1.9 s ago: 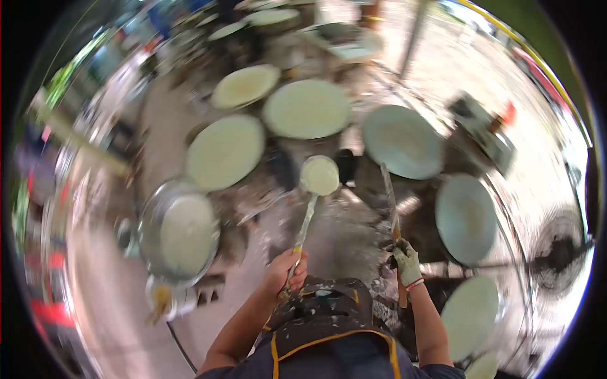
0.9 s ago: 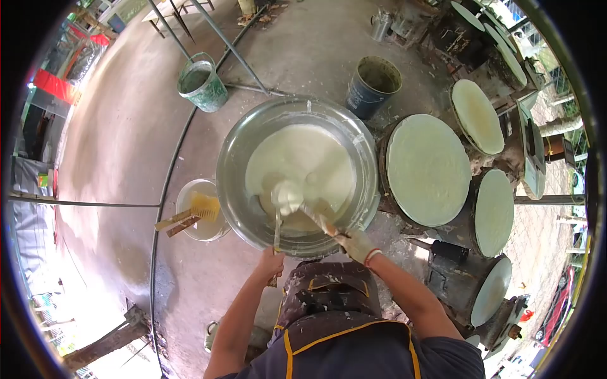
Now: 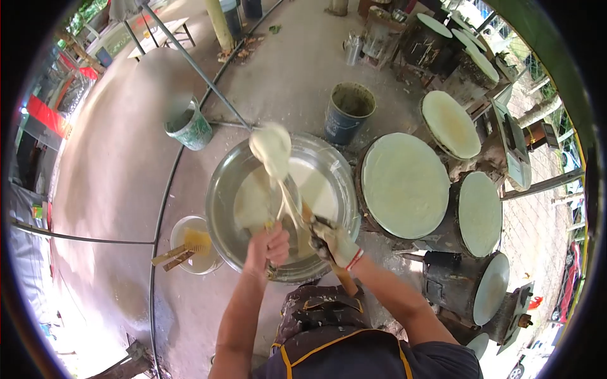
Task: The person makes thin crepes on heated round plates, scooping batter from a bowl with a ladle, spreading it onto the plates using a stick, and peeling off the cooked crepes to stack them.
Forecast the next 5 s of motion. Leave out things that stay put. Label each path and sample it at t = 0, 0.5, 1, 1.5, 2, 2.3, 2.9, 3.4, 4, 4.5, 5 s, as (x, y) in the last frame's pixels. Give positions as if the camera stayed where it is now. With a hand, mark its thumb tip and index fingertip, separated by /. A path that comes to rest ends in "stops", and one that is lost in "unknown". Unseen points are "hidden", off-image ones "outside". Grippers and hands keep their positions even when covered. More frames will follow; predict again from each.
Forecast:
long-handled metal ladle: (271, 194) (282, 192) (463, 320) outside (465, 376) (473, 368) (487, 356) (492, 346) (493, 343) (503, 333) (495, 336)
flat spreading stick with wooden handle: (315, 227) (361, 224) (447, 326) outside outside outside (460, 374) outside (472, 365) outside (474, 366)
left hand: (278, 225)/(273, 237) (285, 239)/(281, 241) (450, 330)/(445, 333) outside (462, 373)/(463, 371) (472, 361)/(474, 361) (485, 349)/(487, 348) (494, 333)/(496, 339) (495, 328)/(498, 334) (494, 336)/(495, 335) (486, 342)/(486, 340)
right hand: (316, 225)/(311, 226) (367, 235)/(357, 236) (440, 343)/(444, 334) outside outside outside (460, 374)/(457, 375) (459, 378)/(458, 377) (468, 370)/(466, 369) (463, 377)/(461, 376) (468, 375)/(466, 372)

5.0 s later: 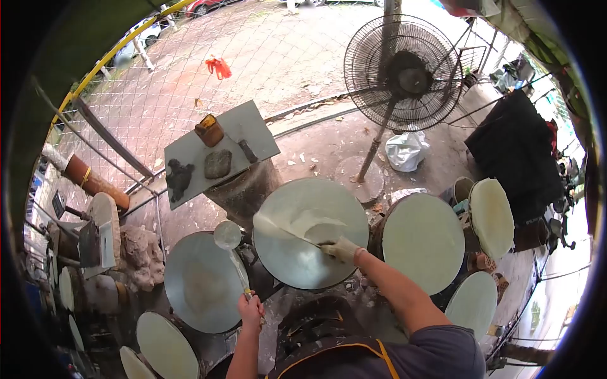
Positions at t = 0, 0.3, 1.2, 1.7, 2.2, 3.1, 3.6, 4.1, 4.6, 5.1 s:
long-handled metal ladle: (239, 270) (241, 279) (290, 312) (287, 315) (217, 312) (215, 359) (291, 368) (304, 357) (294, 348) (315, 344)
flat spreading stick with wooden handle: (308, 242) (308, 239) (349, 252) (356, 276) (282, 303) (300, 304) (360, 294) (369, 259) (356, 276) (361, 258)
left hand: (255, 296)/(253, 293) (264, 306)/(261, 304) (301, 344)/(291, 335) (292, 345)/(285, 336) (231, 350)/(231, 342) outside/(231, 377) outside outside/(314, 374) (298, 371)/(299, 364) (314, 361)/(318, 359)
right hand: (327, 247)/(325, 245) (326, 247)/(325, 247) (353, 253)/(349, 252) (360, 280)/(356, 274) (286, 314)/(286, 310) (304, 316)/(310, 311) (362, 301)/(361, 298) (372, 276)/(374, 269) (357, 284)/(354, 277) (361, 265)/(358, 259)

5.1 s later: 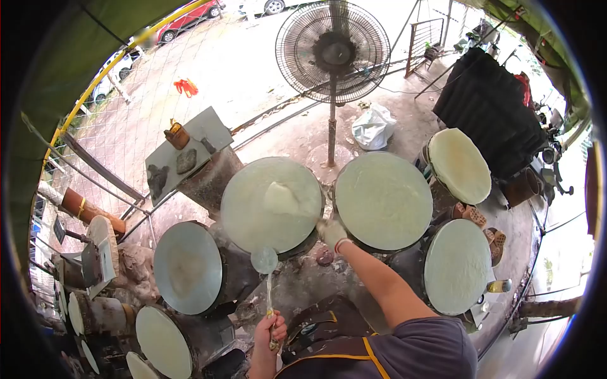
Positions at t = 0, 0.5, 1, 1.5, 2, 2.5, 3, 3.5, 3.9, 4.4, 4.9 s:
long-handled metal ladle: (269, 297) (258, 268) (246, 273) (203, 300) (183, 260) (162, 268) (150, 279) (151, 296) (154, 305) (150, 322) (157, 348)
flat spreading stick with wooden handle: (316, 218) (330, 240) (320, 235) (308, 229) (213, 263) (200, 268) (190, 262) (174, 270) (174, 276) (180, 248) (183, 278)
left hand: (272, 316)/(276, 313) (274, 287)/(270, 286) (257, 297)/(260, 294) (220, 321)/(218, 315) (193, 283)/(189, 278) (169, 290)/(165, 282) (160, 303)/(152, 291) (156, 320)/(150, 309) (163, 333)/(155, 321) (161, 332)/(158, 327) (174, 351)/(172, 350)
right hand: (317, 224)/(315, 220) (331, 245)/(327, 244) (318, 244)/(315, 240) (311, 240)/(309, 237) (224, 274)/(226, 265) (201, 275)/(206, 268) (193, 271)/(196, 265) (180, 275)/(184, 272) (182, 275)/(184, 272) (183, 259)/(185, 257) (192, 269)/(194, 270)

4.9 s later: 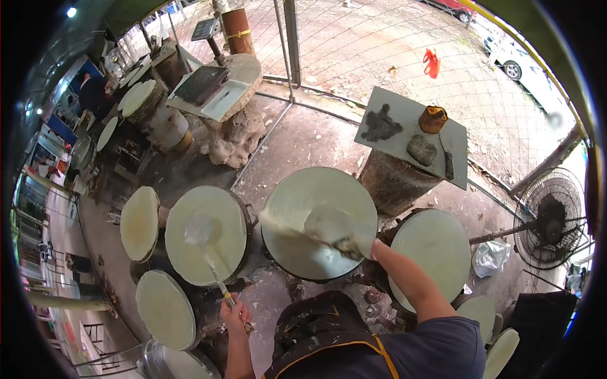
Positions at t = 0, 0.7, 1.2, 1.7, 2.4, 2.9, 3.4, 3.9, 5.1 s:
long-handled metal ladle: (217, 275) (226, 311) (221, 317) (189, 323) (206, 333) (274, 342) (287, 332) (265, 322) (289, 312)
flat spreading stick with wooden handle: (321, 241) (353, 221) (342, 275) (282, 292) (313, 294) (357, 289) (371, 266) (349, 270) (348, 265)
left hand: (240, 301)/(235, 295) (251, 334)/(247, 327) (236, 340)/(235, 332) (196, 350)/(198, 342) (212, 355)/(214, 351) (277, 369)/(280, 363) (288, 360)/(291, 353) (264, 348)/(267, 341) (297, 330)/(295, 331)
right hand: (341, 247)/(339, 247) (354, 231)/(352, 232) (352, 288)/(349, 283) (271, 296)/(274, 293) (303, 304)/(305, 302) (358, 297)/(360, 295) (373, 283)/(375, 279) (350, 280)/(352, 273) (361, 273)/(360, 266)

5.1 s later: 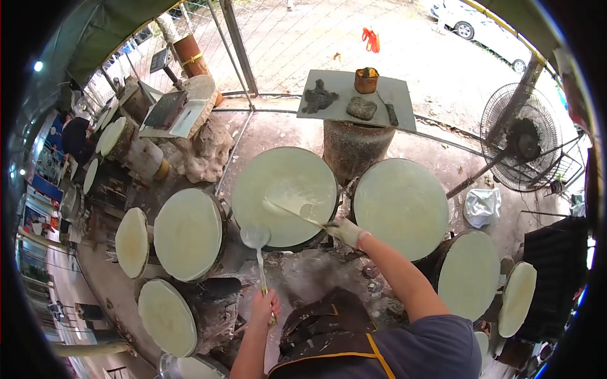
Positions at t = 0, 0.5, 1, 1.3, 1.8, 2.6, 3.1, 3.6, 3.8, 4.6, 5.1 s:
long-handled metal ladle: (262, 273) (257, 263) (208, 322) (173, 357) outside (152, 336) (155, 355) (166, 378) outside outside outside
flat spreading stick with wooden handle: (313, 223) (325, 229) (288, 258) (189, 291) (143, 290) (206, 208) (109, 228) (86, 253) (73, 256) (129, 300) (187, 372)
thin round crepe with browned spot: (167, 317) (167, 317) (167, 317) (167, 317) (162, 321) (187, 235) (145, 254) (138, 275) (113, 247) (133, 244) (133, 244)
left hand: (273, 290)/(272, 292) (271, 286)/(272, 286) (225, 341)/(225, 337) (188, 368)/(187, 365) outside (160, 347)/(161, 347) (164, 364)/(164, 361) outside outside outside outside
right hand: (327, 227)/(326, 222) (327, 241)/(324, 237) (291, 272)/(291, 269) (194, 301)/(199, 298) (152, 302)/(156, 298) (202, 215)/(210, 211) (124, 246)/(129, 240) (98, 254)/(98, 249) (83, 250)/(83, 246) (136, 303)/(137, 297) (188, 376)/(189, 370)

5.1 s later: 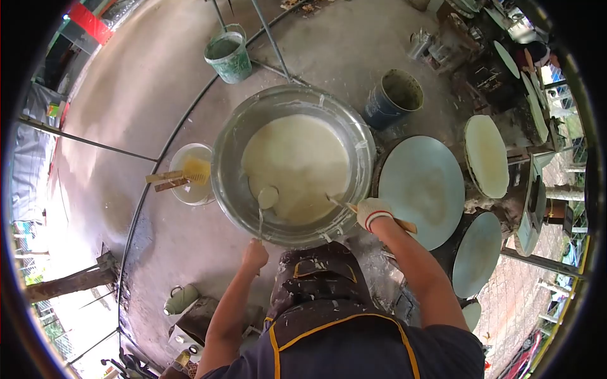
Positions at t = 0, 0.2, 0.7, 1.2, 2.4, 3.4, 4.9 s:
long-handled metal ladle: (261, 227) (272, 232) (295, 173) (297, 200) (470, 290) (497, 256) (490, 232)
flat spreading stick with wooden handle: (360, 210) (326, 223) (351, 185) (330, 213) (447, 309) (477, 298) (491, 264)
left hand: (263, 249)/(259, 246) (274, 252)/(272, 249) (296, 209)/(292, 211) (300, 213)/(296, 216) (463, 296)/(460, 299) (485, 258)/(488, 253) (473, 230)/(486, 227)
right hand: (354, 210)/(362, 213) (331, 227)/(338, 224) (354, 197)/(350, 197) (331, 219)/(331, 220) (439, 326)/(446, 315) (473, 300)/(471, 298) (487, 276)/(485, 272)

